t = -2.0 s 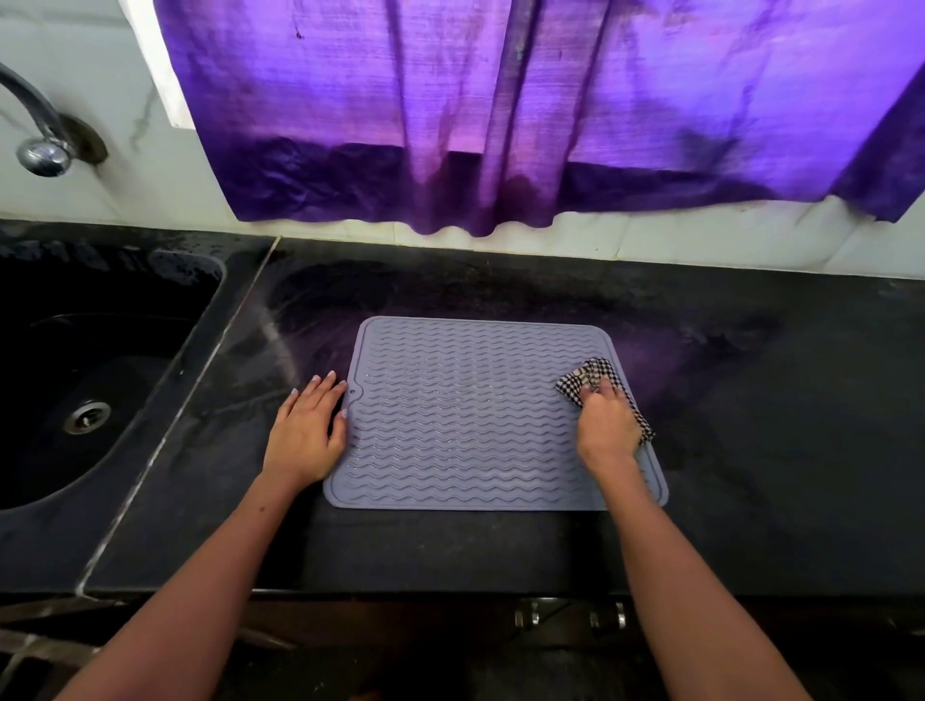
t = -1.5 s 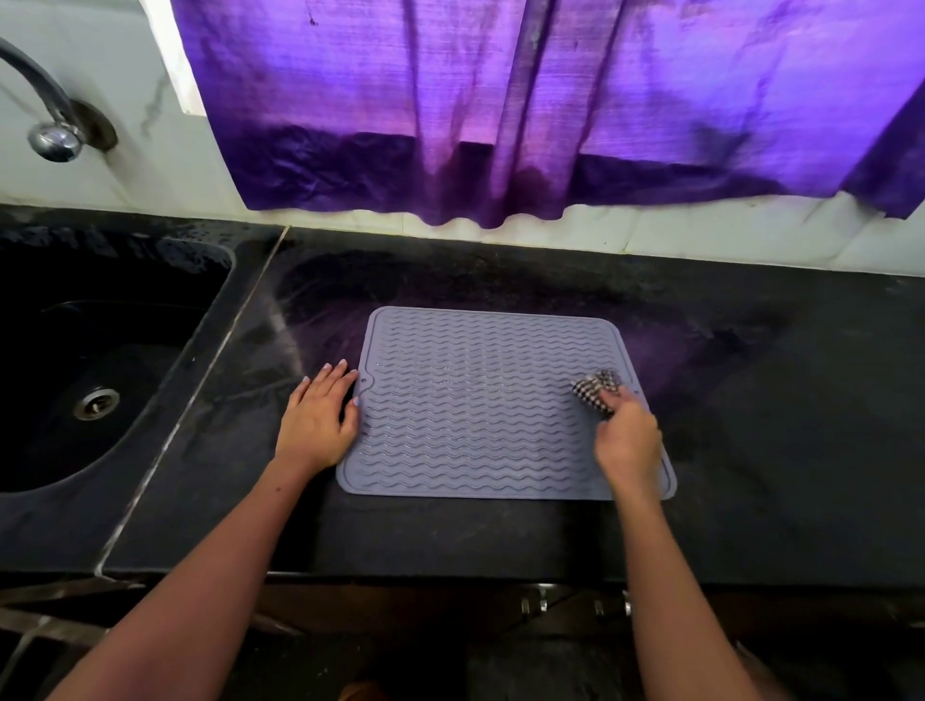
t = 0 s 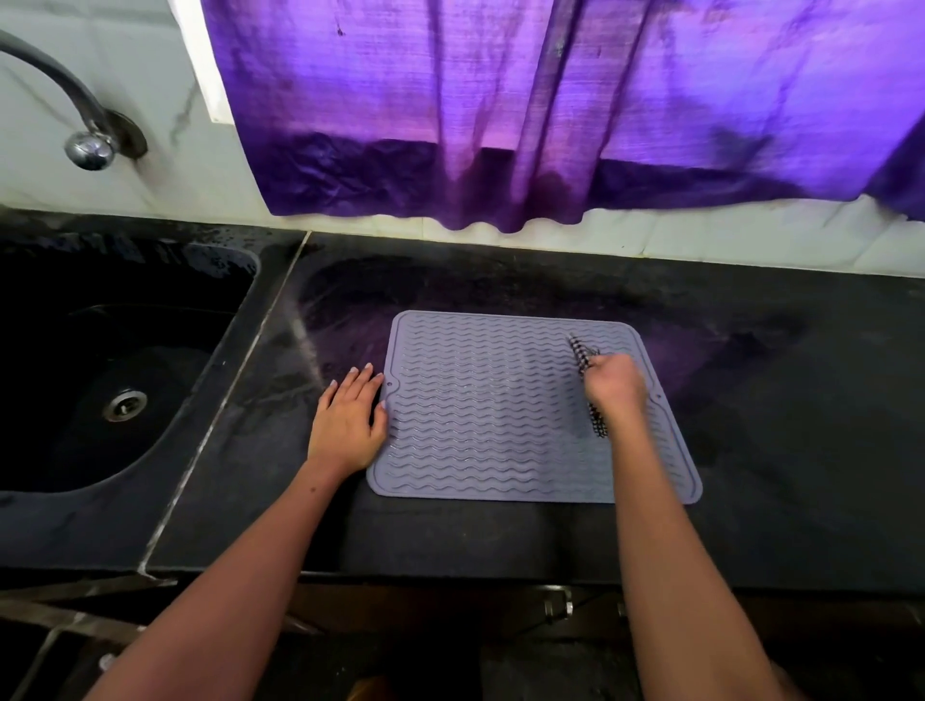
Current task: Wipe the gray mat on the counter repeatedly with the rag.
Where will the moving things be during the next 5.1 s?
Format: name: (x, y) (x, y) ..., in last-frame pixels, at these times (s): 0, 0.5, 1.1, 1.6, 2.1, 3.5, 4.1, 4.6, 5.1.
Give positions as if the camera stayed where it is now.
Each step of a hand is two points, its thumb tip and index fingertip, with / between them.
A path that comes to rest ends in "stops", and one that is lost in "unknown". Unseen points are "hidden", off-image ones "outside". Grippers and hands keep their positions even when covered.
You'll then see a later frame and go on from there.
black-and-white checkered rag: (587, 373) (551, 382) (511, 381) (493, 356) (471, 378) (406, 374) (400, 376) (407, 407) (422, 397)
left hand: (383, 403)/(376, 376) (383, 402)/(377, 375) (383, 403)/(377, 375) (380, 402)/(376, 373) (380, 402)/(378, 371) (378, 411)/(376, 384) (373, 411)/(375, 375) (369, 420)/(374, 377) (371, 427)/(369, 390)
right hand: (596, 367)/(596, 368) (547, 400)/(546, 373) (509, 403)/(504, 371) (504, 369)/(495, 360) (460, 400)/(469, 374) (393, 399)/(399, 363) (417, 395)/(408, 378) (403, 425)/(400, 403) (446, 420)/(420, 388)

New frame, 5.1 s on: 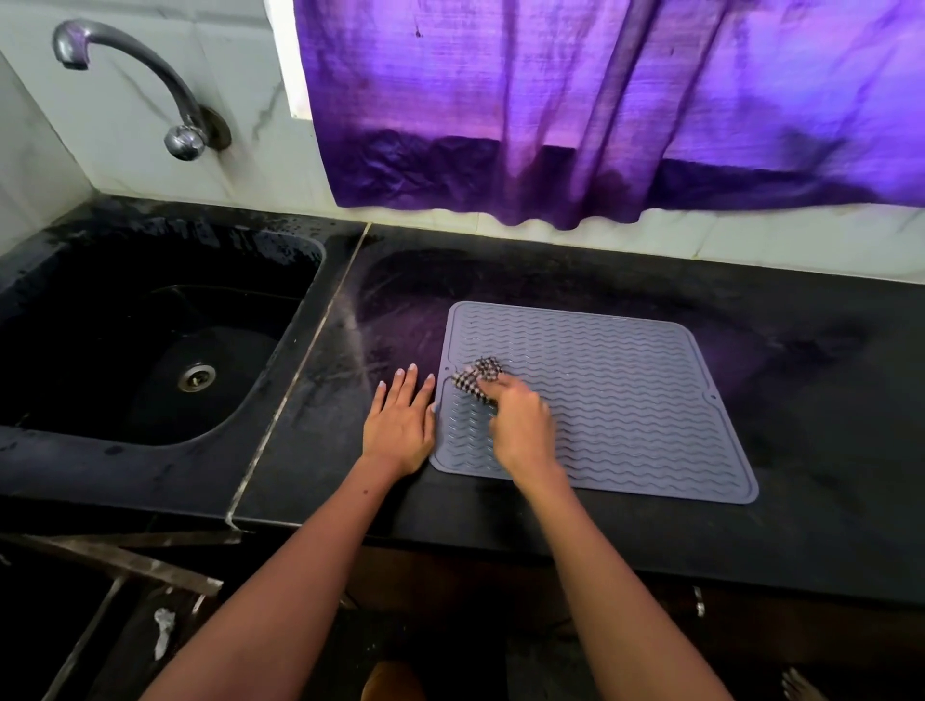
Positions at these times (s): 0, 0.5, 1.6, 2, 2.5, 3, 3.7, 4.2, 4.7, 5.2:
black-and-white checkered rag: (483, 380) (482, 404) (513, 405) (538, 413) (550, 405) (566, 407) (580, 416) (608, 389) (618, 412) (643, 409)
right hand: (505, 404)/(480, 372) (483, 426)/(467, 400) (535, 422)/(510, 401) (546, 440)/(527, 409) (563, 404)/(539, 389) (563, 430)/(556, 405) (581, 434)/(571, 413) (629, 415)/(615, 383) (619, 426)/(610, 407) (672, 424)/(653, 400)

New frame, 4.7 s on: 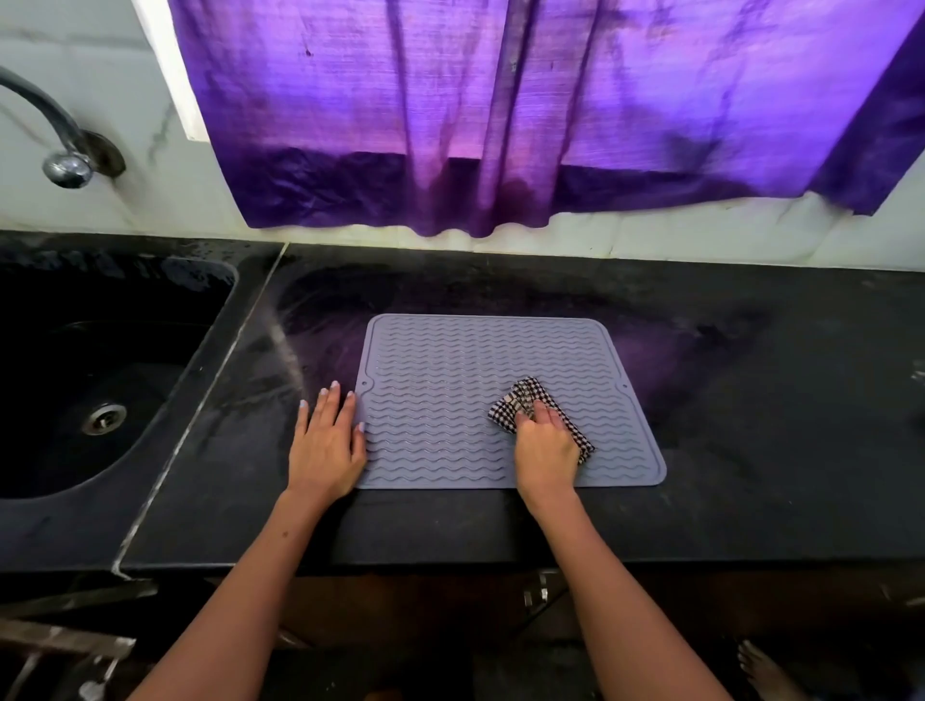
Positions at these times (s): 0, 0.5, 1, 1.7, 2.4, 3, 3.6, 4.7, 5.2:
black-and-white checkered rag: (532, 409) (555, 403) (557, 406) (602, 405) (628, 433) (612, 429) (577, 438) (480, 405) (463, 424)
right hand: (532, 423)/(526, 405) (581, 415)/(564, 394) (576, 416)/(556, 401) (605, 419)/(596, 408) (628, 449)/(622, 438) (645, 450)/(615, 425) (600, 445)/(584, 435) (491, 432)/(487, 384) (469, 444)/(448, 400)

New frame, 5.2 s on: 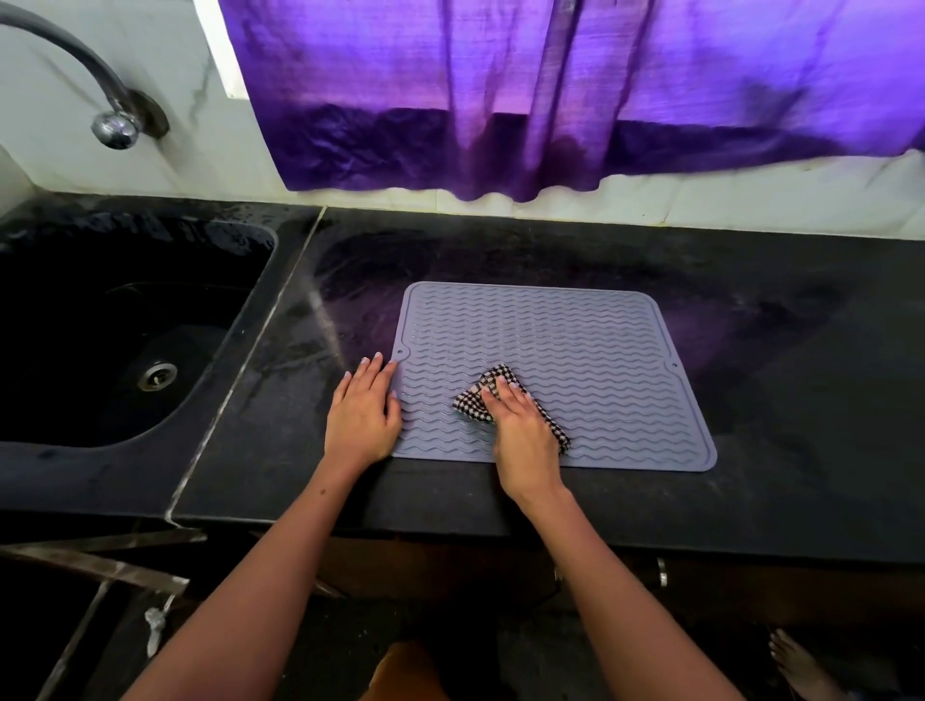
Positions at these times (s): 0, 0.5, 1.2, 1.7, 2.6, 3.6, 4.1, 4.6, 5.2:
black-and-white checkered rag: (500, 397) (473, 392) (452, 384) (453, 387) (424, 389) (416, 399) (415, 417) (435, 399) (446, 399)
left hand: (394, 392)/(389, 360) (391, 391)/(388, 360) (391, 393)/(388, 359) (389, 393)/(389, 358) (375, 402)/(384, 361) (366, 407)/(381, 369) (366, 411)/(381, 370) (368, 407)/(382, 372) (383, 395)/(382, 369)
right hand: (506, 418)/(486, 372) (479, 413)/(469, 367) (460, 406)/(448, 363) (452, 403)/(445, 364) (424, 419)/(409, 378) (433, 406)/(406, 388) (401, 436)/(404, 430) (459, 417)/(430, 394) (476, 413)/(440, 389)

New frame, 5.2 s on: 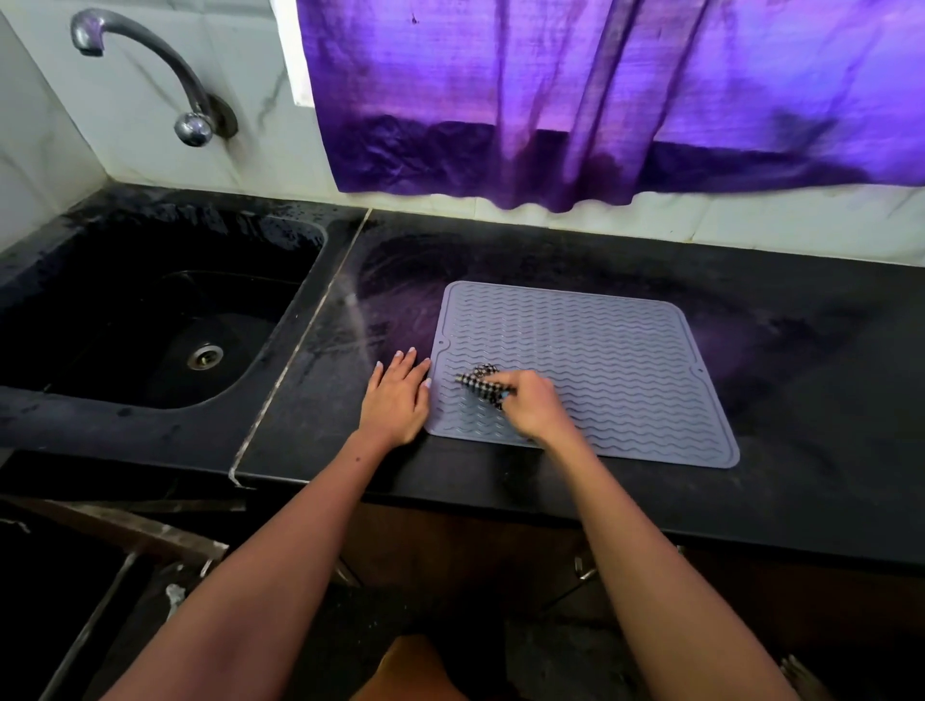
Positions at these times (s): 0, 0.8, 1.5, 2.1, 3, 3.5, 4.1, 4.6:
black-and-white checkered rag: (486, 386) (495, 390) (515, 404) (554, 406) (597, 410) (649, 389) (648, 399) (687, 402)
right hand: (514, 400)/(480, 377) (526, 414)/(495, 378) (543, 421)/(511, 397) (548, 424)/(545, 413) (597, 430)/(585, 392) (659, 419)/(654, 381) (659, 418)/(642, 393) (684, 420)/(679, 394)

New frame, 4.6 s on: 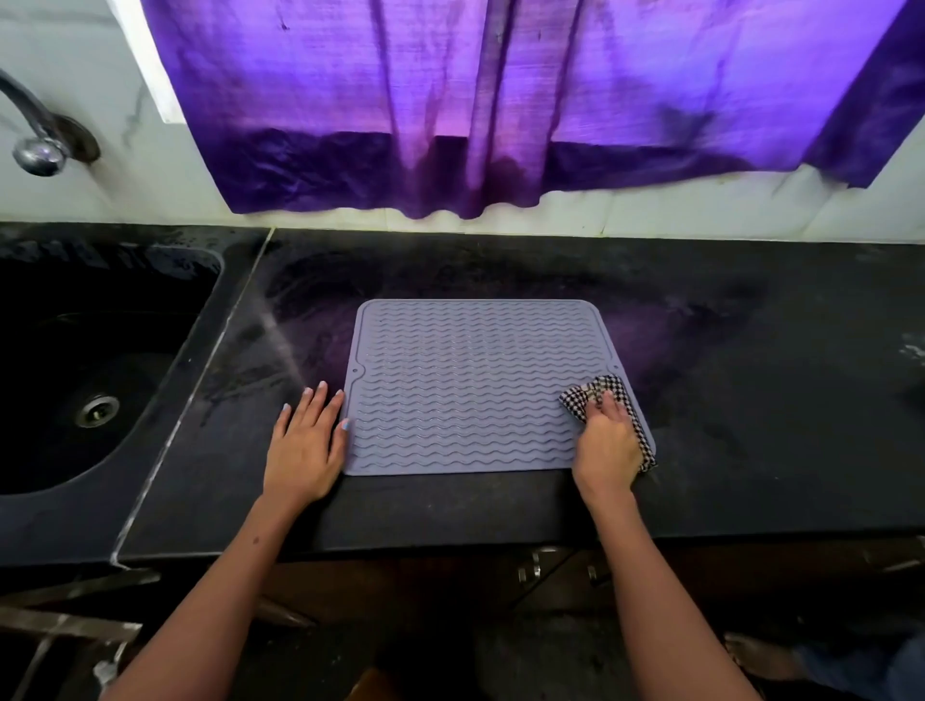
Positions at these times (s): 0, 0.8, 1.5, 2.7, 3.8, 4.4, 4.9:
black-and-white checkered rag: (603, 403) (580, 351) (569, 299) (526, 328) (471, 325) (444, 330) (408, 323)
left hand: (346, 420)/(336, 392) (350, 386)/(340, 365) (351, 369)/(337, 347) (351, 368)/(337, 343) stops
right hand: (601, 422)/(596, 395) (587, 370)/(586, 348) (584, 309)/(590, 309) (523, 336)/(523, 330) (480, 326)/(482, 324) (438, 343)/(436, 328) (413, 342)/(408, 313)

